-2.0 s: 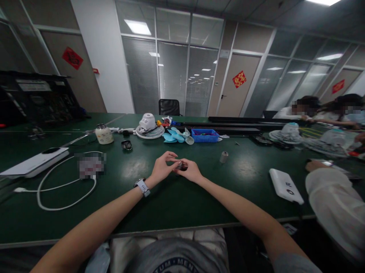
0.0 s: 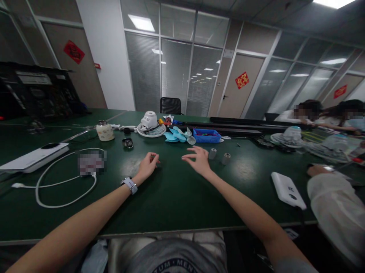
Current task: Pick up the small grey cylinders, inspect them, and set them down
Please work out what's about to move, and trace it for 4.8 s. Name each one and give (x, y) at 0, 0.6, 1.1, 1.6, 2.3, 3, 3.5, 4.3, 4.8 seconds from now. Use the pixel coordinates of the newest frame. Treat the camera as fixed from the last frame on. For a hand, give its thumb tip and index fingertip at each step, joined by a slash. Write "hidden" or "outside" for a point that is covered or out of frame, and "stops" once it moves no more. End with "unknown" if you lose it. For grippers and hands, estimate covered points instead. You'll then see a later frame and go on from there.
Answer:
small grey metal cylinder: (226, 159) (226, 159) (226, 159) (226, 159) (197, 159) (179, 169) (175, 168) (221, 161) (227, 158)
tiny dark metal fitting: (182, 159) (212, 148) (213, 149) hidden hidden hidden hidden hidden hidden
left hand: (159, 155)/(158, 156) (162, 157)/(160, 158) (162, 158)/(160, 158) (163, 158)/(161, 158) (163, 159)/(161, 157) (179, 163)/(176, 157) (167, 170)/(166, 161) (155, 159)/(159, 163) (154, 159)/(157, 166)
right hand: (185, 158)/(184, 157) (216, 145)/(215, 147) (214, 146)/(214, 147) (218, 151)/(222, 142) (198, 166)/(193, 154) (172, 175)/(173, 170) (173, 176)/(172, 166) (219, 165)/(216, 159) (215, 147)/(218, 137)

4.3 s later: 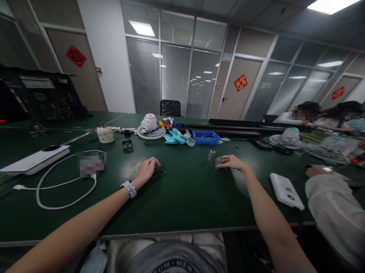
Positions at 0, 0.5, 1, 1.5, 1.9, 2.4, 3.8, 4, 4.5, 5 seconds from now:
small grey metal cylinder: (212, 155) (212, 155) (212, 155) (212, 155) (212, 155) (212, 155) (183, 165) (176, 169) stops
tiny dark metal fitting: hidden hidden hidden hidden hidden hidden hidden hidden (173, 158) (169, 166)
tiny dark metal fitting: (165, 173) (165, 173) (164, 172) (228, 153) (225, 154) (224, 153) hidden hidden hidden hidden
left hand: (155, 160)/(159, 165) (154, 161)/(156, 168) (153, 162)/(152, 169) (154, 163)/(152, 169) (154, 163)/(153, 169) (155, 163)/(153, 169) (157, 163)/(155, 170) (167, 163)/(170, 163) (173, 160)/(172, 156) (166, 164)/(167, 160)
right hand: (218, 166)/(215, 160) (213, 148)/(217, 139) (164, 174)/(164, 171) (230, 152)/(230, 152) (226, 154)/(226, 154) (224, 153)/(225, 153) (182, 167)/(185, 162) (173, 173)/(176, 167) (173, 173)/(180, 169) (174, 174)/(179, 170)

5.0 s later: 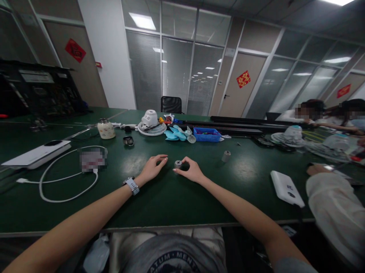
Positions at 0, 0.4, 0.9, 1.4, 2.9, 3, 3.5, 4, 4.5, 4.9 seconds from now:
small grey metal cylinder: (178, 165) (198, 156) (205, 154) (213, 152) stops
small grey metal cylinder: (226, 156) (226, 156) (226, 156) (226, 156) (226, 156) (226, 156) (201, 153) (179, 165) stops
tiny dark metal fitting: (170, 163) (167, 168) (167, 168) (168, 170) hidden hidden hidden hidden hidden hidden
left hand: (167, 160)/(168, 157) (164, 157)/(164, 158) (163, 156)/(164, 158) (163, 156)/(163, 158) (164, 158)/(163, 159) (164, 157)/(163, 159) (165, 158)/(164, 158) (177, 162)/(176, 155) (169, 167)/(167, 159) (158, 158)/(163, 160)
right hand: (175, 170)/(180, 166) (194, 157)/(198, 154) (199, 152)/(203, 143) (168, 172)/(169, 169) (221, 156)/(223, 147) (222, 158)/(224, 150) (198, 157)/(198, 145) (172, 172)/(173, 165) (175, 173)/(177, 165) (175, 174)/(177, 165)

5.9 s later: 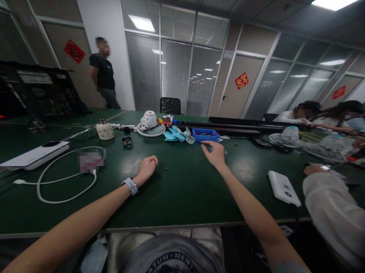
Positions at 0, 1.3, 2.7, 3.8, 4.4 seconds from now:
small grey metal cylinder: (210, 150) (210, 150) (176, 165) (175, 164) (211, 153)
tiny dark metal fitting: (165, 168) (224, 147) hidden hidden hidden
left hand: (154, 163)/(156, 166) (154, 164)/(157, 167) (174, 163)/(175, 157) (164, 163)/(163, 159) (158, 160)/(161, 160)
right hand: (203, 146)/(202, 143) (225, 148)/(224, 146) (173, 167)/(176, 161) (173, 170)/(173, 160) (209, 153)/(212, 144)

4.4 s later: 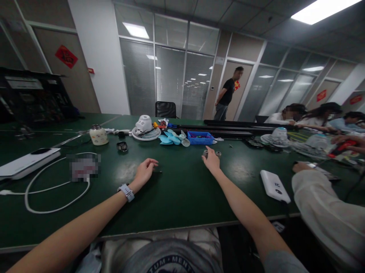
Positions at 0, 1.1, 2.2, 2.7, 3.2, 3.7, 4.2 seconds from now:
small grey metal cylinder: (218, 155) hidden (217, 157) (219, 153) (167, 170) (167, 171) (173, 171)
tiny dark metal fitting: (161, 171) (202, 148) hidden hidden hidden hidden hidden
tiny dark metal fitting: hidden hidden hidden hidden hidden (162, 159) (159, 174)
left hand: (153, 164)/(157, 163) (152, 163)/(154, 163) (153, 164)/(155, 163) (153, 164)/(156, 164) (165, 165)/(166, 159) (162, 161)/(159, 154) (160, 166)/(159, 161)
right hand: (204, 155)/(207, 146) (201, 149)/(199, 148) (213, 155)/(218, 155) (216, 153)/(218, 150) (163, 172)/(165, 170) (163, 175)/(167, 169) (170, 178)/(172, 171)

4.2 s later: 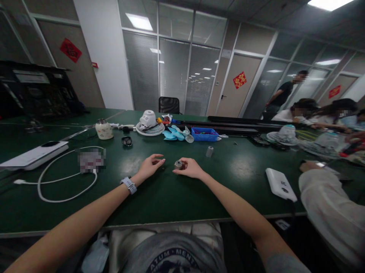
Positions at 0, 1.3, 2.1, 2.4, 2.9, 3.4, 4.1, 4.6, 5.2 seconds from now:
small grey metal cylinder: (209, 152) (209, 152) (209, 152) (209, 152) (208, 152) (173, 162) (174, 163) (177, 165) (204, 146)
small grey metal cylinder: (178, 166) (220, 153) stops
tiny dark metal fitting: (164, 168) (164, 168) (220, 147) (219, 148) hidden hidden hidden hidden hidden
left hand: (165, 161)/(163, 156) (158, 154)/(157, 155) (159, 155)/(157, 156) (159, 155)/(157, 156) (159, 156)/(158, 156) (172, 161)/(169, 155) (165, 156)/(158, 151) (167, 161)/(161, 157) (165, 158)/(162, 158)
right hand: (174, 172)/(177, 166) (166, 172)/(162, 169) (222, 147)/(222, 148) (221, 148)/(220, 148) (205, 151)/(210, 150) (170, 166)/(172, 161) (170, 165)/(176, 163) (176, 159)/(183, 161) (201, 145)/(203, 143)

